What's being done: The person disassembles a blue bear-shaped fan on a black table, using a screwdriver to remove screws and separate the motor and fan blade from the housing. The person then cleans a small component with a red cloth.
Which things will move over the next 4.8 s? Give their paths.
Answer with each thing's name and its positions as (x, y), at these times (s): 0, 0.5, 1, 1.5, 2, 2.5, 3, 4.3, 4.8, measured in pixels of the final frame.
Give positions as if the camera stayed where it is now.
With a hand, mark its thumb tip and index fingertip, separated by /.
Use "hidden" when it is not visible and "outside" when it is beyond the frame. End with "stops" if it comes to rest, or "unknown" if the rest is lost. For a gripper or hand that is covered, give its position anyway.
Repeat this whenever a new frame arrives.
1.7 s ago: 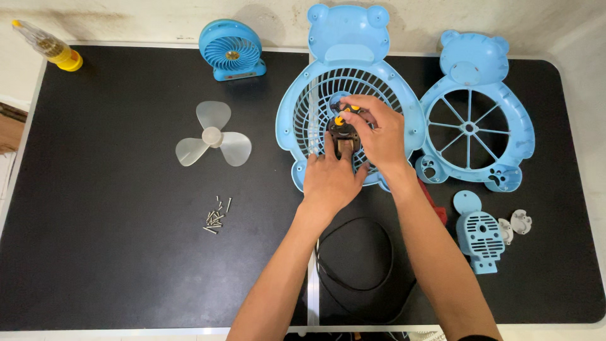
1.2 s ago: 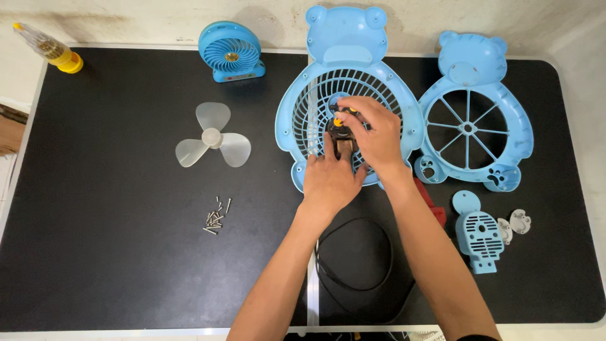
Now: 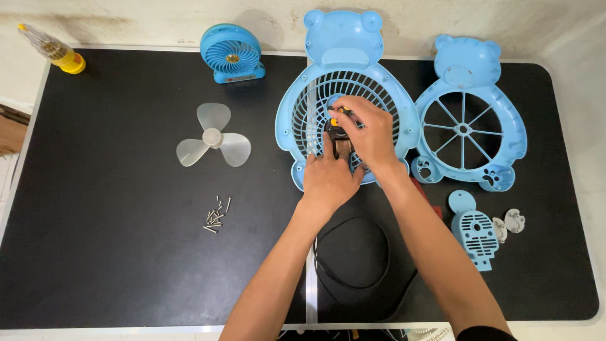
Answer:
right hand: (334, 113)/(336, 104) (340, 118)/(340, 110) (340, 113)/(333, 100) (347, 112)/(337, 100) (342, 111)/(336, 96) (345, 112)/(342, 100) (338, 118)/(342, 106) (342, 115)/(344, 104) (344, 111)/(343, 102)

